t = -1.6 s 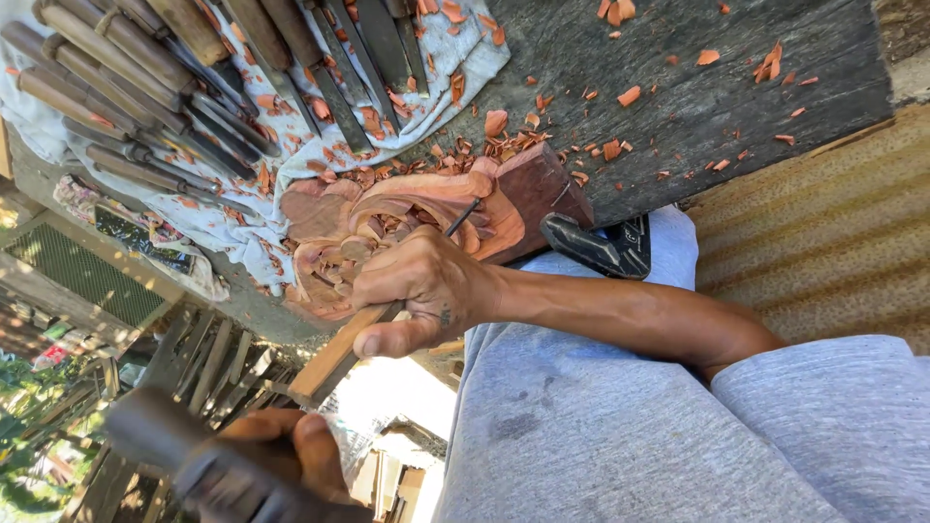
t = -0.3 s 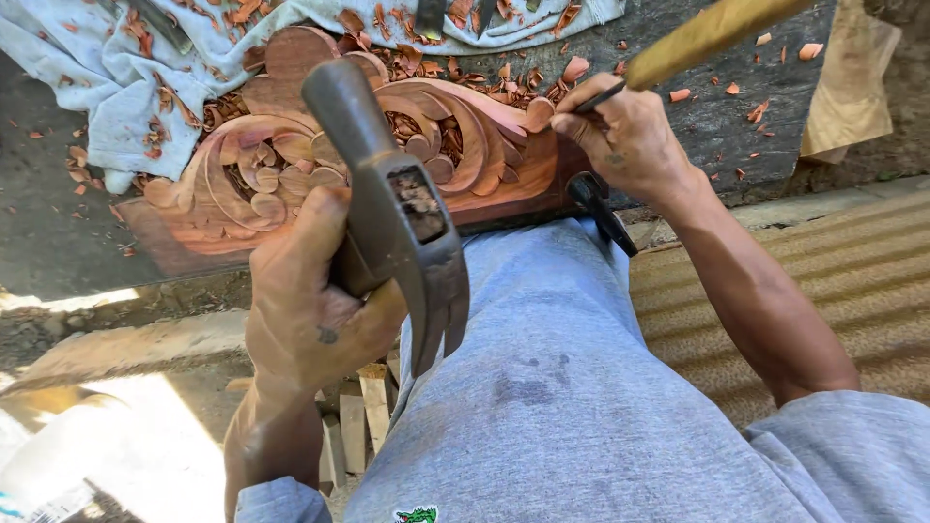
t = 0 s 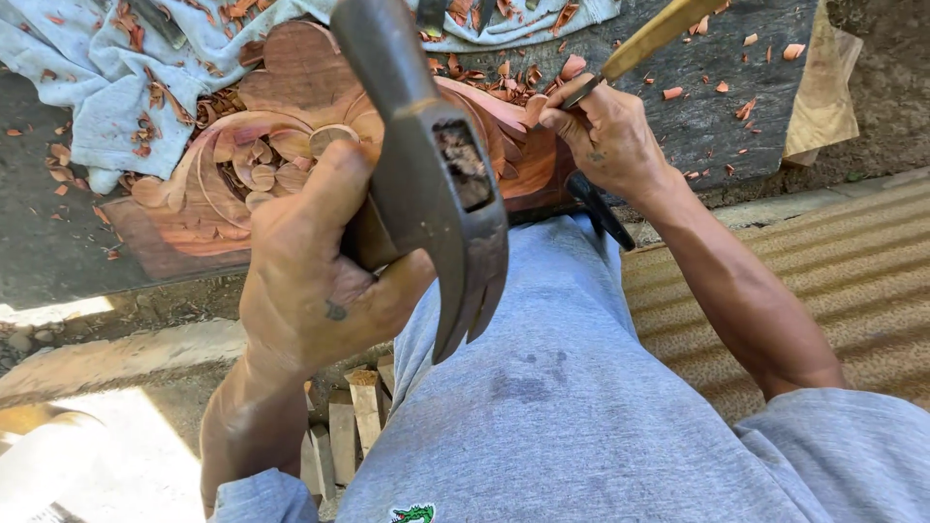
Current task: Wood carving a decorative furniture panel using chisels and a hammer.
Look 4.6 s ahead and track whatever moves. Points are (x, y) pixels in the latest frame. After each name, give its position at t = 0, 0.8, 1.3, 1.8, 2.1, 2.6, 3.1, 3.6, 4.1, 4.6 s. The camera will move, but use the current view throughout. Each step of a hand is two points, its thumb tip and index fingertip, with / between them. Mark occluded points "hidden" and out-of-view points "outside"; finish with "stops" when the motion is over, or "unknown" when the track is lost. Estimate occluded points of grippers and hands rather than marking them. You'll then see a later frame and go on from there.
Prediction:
claw hammer: (429, 196) (684, 126) (695, 148) (723, 149) (691, 143) (396, 161) (369, 209) stops
narrow chisel with long pale handle: (613, 70) (667, 66) (734, 61) (763, 57) (745, 109) (731, 150) (579, 258) (599, 302) (593, 277) (589, 281)
left hand: (428, 232)/(408, 180) (595, 176)/(609, 56) (613, 158)/(637, 57) (634, 155)/(662, 46) (610, 143)/(595, 92) (401, 190)/(378, 156) (528, 269)/(533, 233) (623, 350)/(591, 314) (615, 312)/(591, 290) (606, 312)/(583, 289)
right hand: (542, 115)/(557, 103) (525, 115)/(525, 79) (513, 93)/(538, 72) (466, 63)/(519, 41) (486, 87)/(506, 62) (635, 218)/(625, 213) (603, 250)/(617, 218) (599, 278)/(598, 246) (584, 262)/(588, 235) (575, 263)/(586, 241)

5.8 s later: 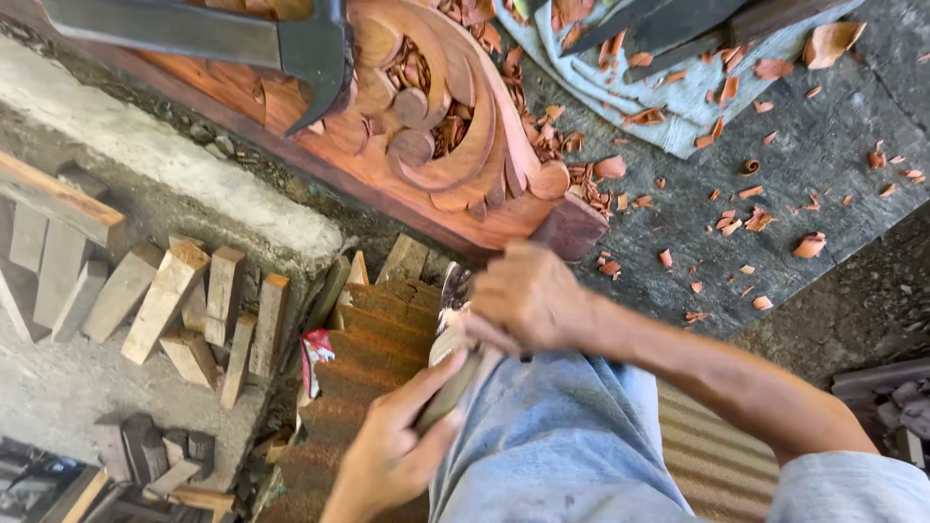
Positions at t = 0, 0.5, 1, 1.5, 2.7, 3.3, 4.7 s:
narrow chisel with long pale handle: (462, 375) (434, 348) (407, 326) (413, 332) (630, 357) (590, 358) outside
left hand: (450, 416)/(450, 355) (426, 392)/(428, 334) (386, 363)/(397, 306) (376, 374)/(399, 321) (505, 255)/(515, 199) (447, 221)/(493, 157) (426, 233)/(449, 208)
right hand: (456, 346)/(500, 332) (427, 326)/(466, 298) (408, 305)/(439, 279) (413, 326)/(438, 293) (679, 336)/(675, 361) (653, 359)/(624, 387) outside

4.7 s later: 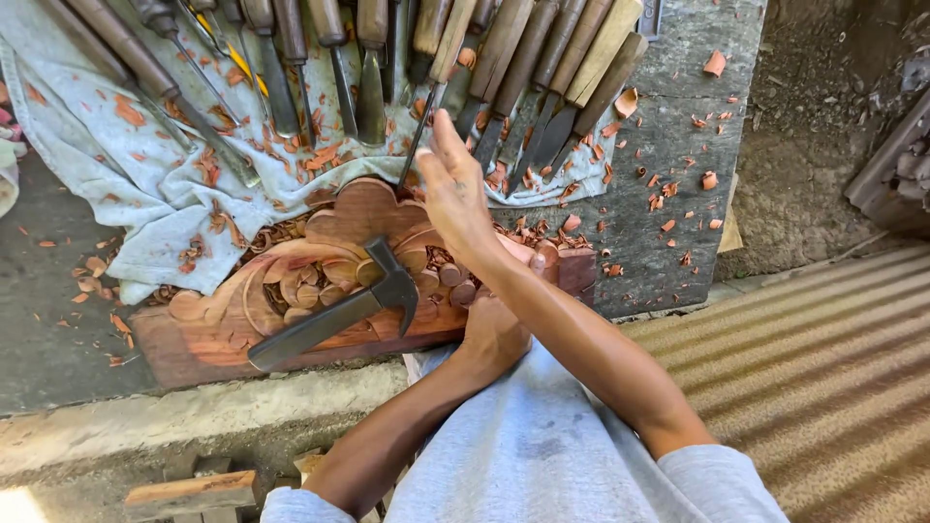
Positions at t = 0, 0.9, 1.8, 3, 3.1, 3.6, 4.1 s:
narrow chisel with long pale handle: (440, 76) (426, 129) hidden hidden hidden hidden hidden
wide chisel with dark brown handle: (506, 102) (500, 159) (598, 339) (574, 326) stops
left hand: (532, 315)/(532, 292) (537, 320)/(539, 253) (610, 362)/(587, 338) (593, 350)/(566, 330) (592, 352)/(565, 333) (592, 354)/(565, 339) (590, 345)/(564, 329)
right hand: (425, 145)/(444, 106) (505, 112)/(531, 105) (615, 345)/(588, 307) (598, 337)/(559, 312) (595, 336)/(560, 312) (591, 333)/(560, 306) (582, 332)/(562, 303)

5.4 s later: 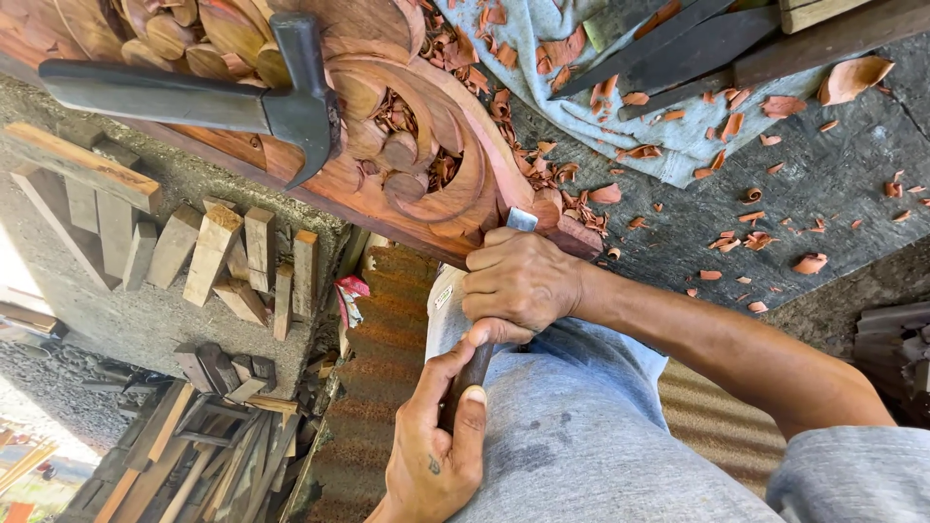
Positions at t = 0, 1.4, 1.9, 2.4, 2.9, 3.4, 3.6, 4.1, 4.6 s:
wide chisel with dark brown handle: (474, 363) (466, 362) (466, 356) (468, 338) (616, 360) (621, 361) (621, 359) (596, 382) (503, 395)
left hand: (475, 394)/(471, 345) (462, 387)/(462, 336) (465, 378)/(465, 333) (471, 349)/(469, 314) (532, 273)/(528, 210) (528, 267)/(540, 203) (541, 277)/(549, 218) (552, 292)/(576, 247) (484, 324)/(495, 285)
right hand: (470, 346)/(498, 308) (477, 348)/(494, 306) (467, 333)/(494, 299) (452, 305)/(487, 288) (636, 325)/(648, 350) (654, 324)/(648, 345) (658, 323)/(647, 343) (628, 349)/(638, 369) (502, 365)/(545, 355)

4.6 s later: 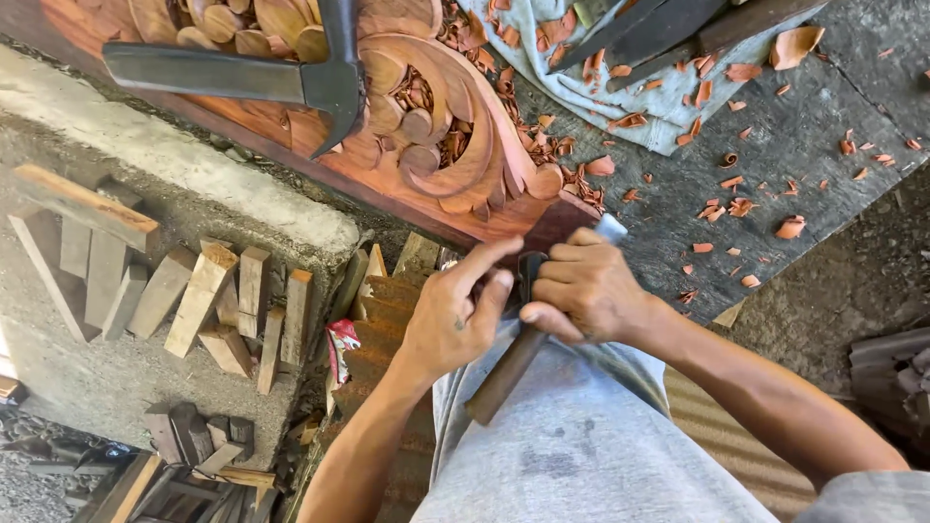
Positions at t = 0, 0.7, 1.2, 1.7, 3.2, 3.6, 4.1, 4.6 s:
claw hammer: (291, 83) (291, 83) (291, 83) (298, 51) outside outside outside outside
wide chisel with dark brown handle: (523, 349) (748, 182) outside outside stops
left hand: (505, 273)/(515, 236) (456, 241)/(472, 233) (172, 45)/outside (288, 149)/outside outside outside outside outside
right hand: (522, 316)/(561, 307) (753, 221)/(699, 203) outside (599, 49)/outside (682, 45)/(715, 37) outside outside outside

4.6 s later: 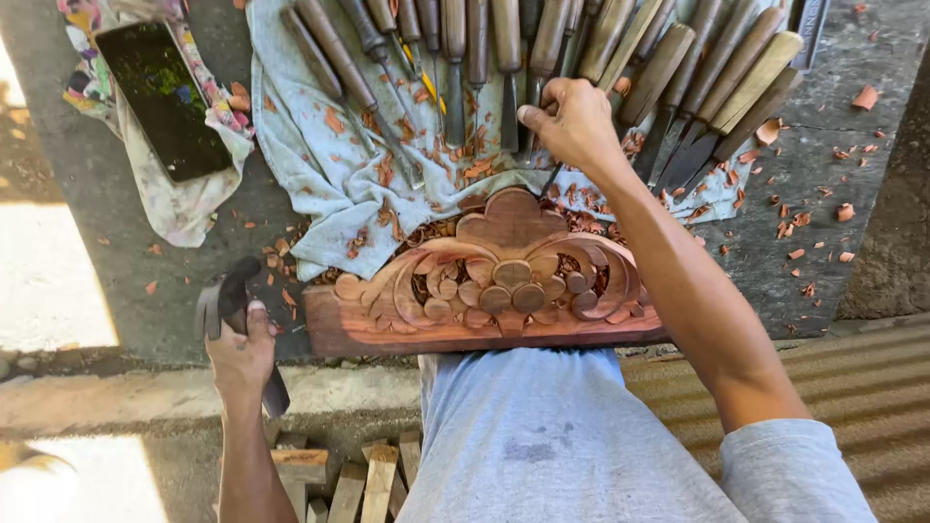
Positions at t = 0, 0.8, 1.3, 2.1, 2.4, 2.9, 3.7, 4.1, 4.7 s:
claw hammer: (232, 312) (230, 301) (239, 308) (228, 326) (228, 322) (235, 331) (292, 291) (466, 210) (565, 175)
gouge with short brown handle: (542, 70) (548, 70) (548, 70) (548, 70) (548, 70) (548, 70) (539, 172) (535, 170) (526, 181)
left hand: (258, 299)/(251, 289) (259, 288)/(252, 289) (261, 292)/(252, 291) (249, 309)/(257, 313) (248, 308)/(256, 314) (250, 313)/(255, 321) (323, 298)/(258, 241) (477, 222)/(466, 159) (519, 203)/(553, 141)
right hand: (526, 111)/(549, 113) (757, 129)/(765, 123) (660, 127)/(668, 123) (649, 76)/(728, 2) (651, 67)/(705, 16) (479, 129)/(510, 120) (541, 221)/(543, 200) (537, 218)/(530, 188) (538, 219)/(546, 203)

